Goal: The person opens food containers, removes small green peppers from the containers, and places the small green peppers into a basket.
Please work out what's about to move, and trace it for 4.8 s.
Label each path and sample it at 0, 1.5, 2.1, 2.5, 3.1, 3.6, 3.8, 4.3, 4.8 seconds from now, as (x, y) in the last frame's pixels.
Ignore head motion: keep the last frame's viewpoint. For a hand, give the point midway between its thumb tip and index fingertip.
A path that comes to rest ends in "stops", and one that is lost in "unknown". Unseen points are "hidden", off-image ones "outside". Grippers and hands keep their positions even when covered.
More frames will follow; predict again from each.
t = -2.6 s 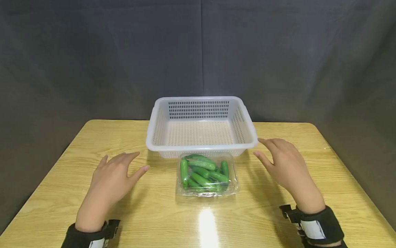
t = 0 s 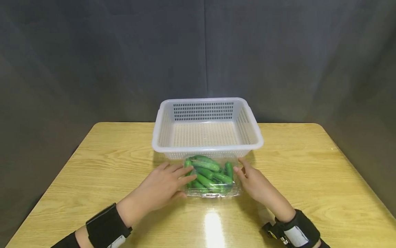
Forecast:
left hand: (193, 183) (192, 179) (193, 181) (194, 181) (193, 178) (195, 182) (197, 182) (205, 183) (222, 187)

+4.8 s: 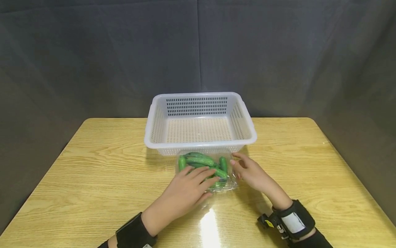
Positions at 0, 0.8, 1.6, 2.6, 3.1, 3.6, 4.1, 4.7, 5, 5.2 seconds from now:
left hand: (216, 183) (232, 181) (234, 175) (231, 169) (231, 171) (235, 173) (234, 176) stops

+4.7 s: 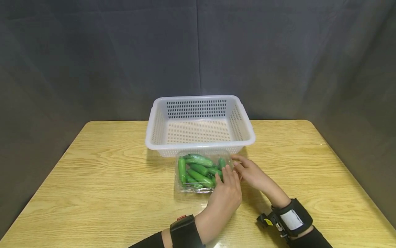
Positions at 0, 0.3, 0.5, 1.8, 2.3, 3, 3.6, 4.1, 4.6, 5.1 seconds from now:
clear plastic clamshell container: (205, 172) (205, 172) (205, 172) (205, 174) (207, 175) (210, 177) (211, 179) (211, 183) (210, 186) (208, 191)
left hand: (233, 178) (232, 179) (232, 179) (231, 174) (215, 180) (208, 183) (208, 181) (207, 174) (199, 166) (192, 163)
right hand: (231, 158) (230, 157) (230, 157) (230, 158) (230, 157) (232, 158) (234, 158) (234, 165) (236, 170) (233, 167)

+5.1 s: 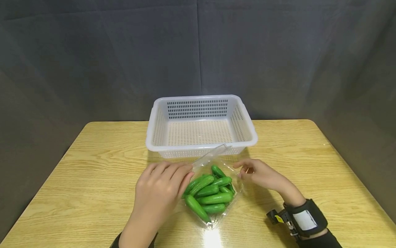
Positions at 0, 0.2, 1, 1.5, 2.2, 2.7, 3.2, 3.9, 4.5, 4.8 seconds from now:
clear plastic clamshell container: (210, 193) (211, 195) (214, 196) (217, 196) (220, 195) (221, 191) (218, 187) stops
left hand: (193, 166) (190, 166) (175, 168) (167, 180) (151, 203) (151, 202) (151, 197) (151, 193) (152, 196) (154, 197)
right hand: (235, 169) (235, 168) (232, 164) (233, 163) (233, 159) stops

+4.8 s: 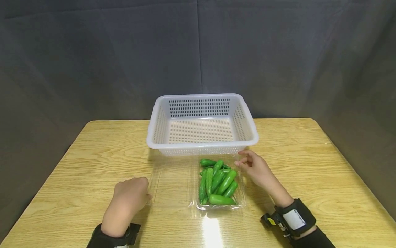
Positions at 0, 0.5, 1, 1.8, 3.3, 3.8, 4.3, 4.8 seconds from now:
left hand: (154, 194) (156, 196) (156, 196) (185, 181) (196, 184) unknown
right hand: (236, 156) (235, 157) (235, 157) (240, 155) (226, 172) (220, 182) (216, 188) (214, 194)

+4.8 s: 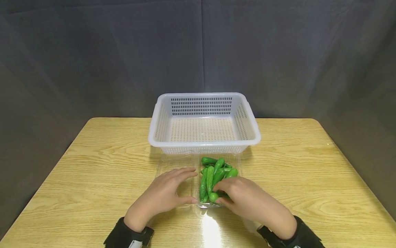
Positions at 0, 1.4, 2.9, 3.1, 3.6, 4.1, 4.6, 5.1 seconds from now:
small green pepper: (220, 198) (212, 197) (214, 169) (215, 166) (222, 151) (232, 140) (232, 137) (232, 136)
right hand: (215, 193) (209, 193) (212, 167) (213, 164) (220, 150) (228, 140) (228, 137) (227, 135)

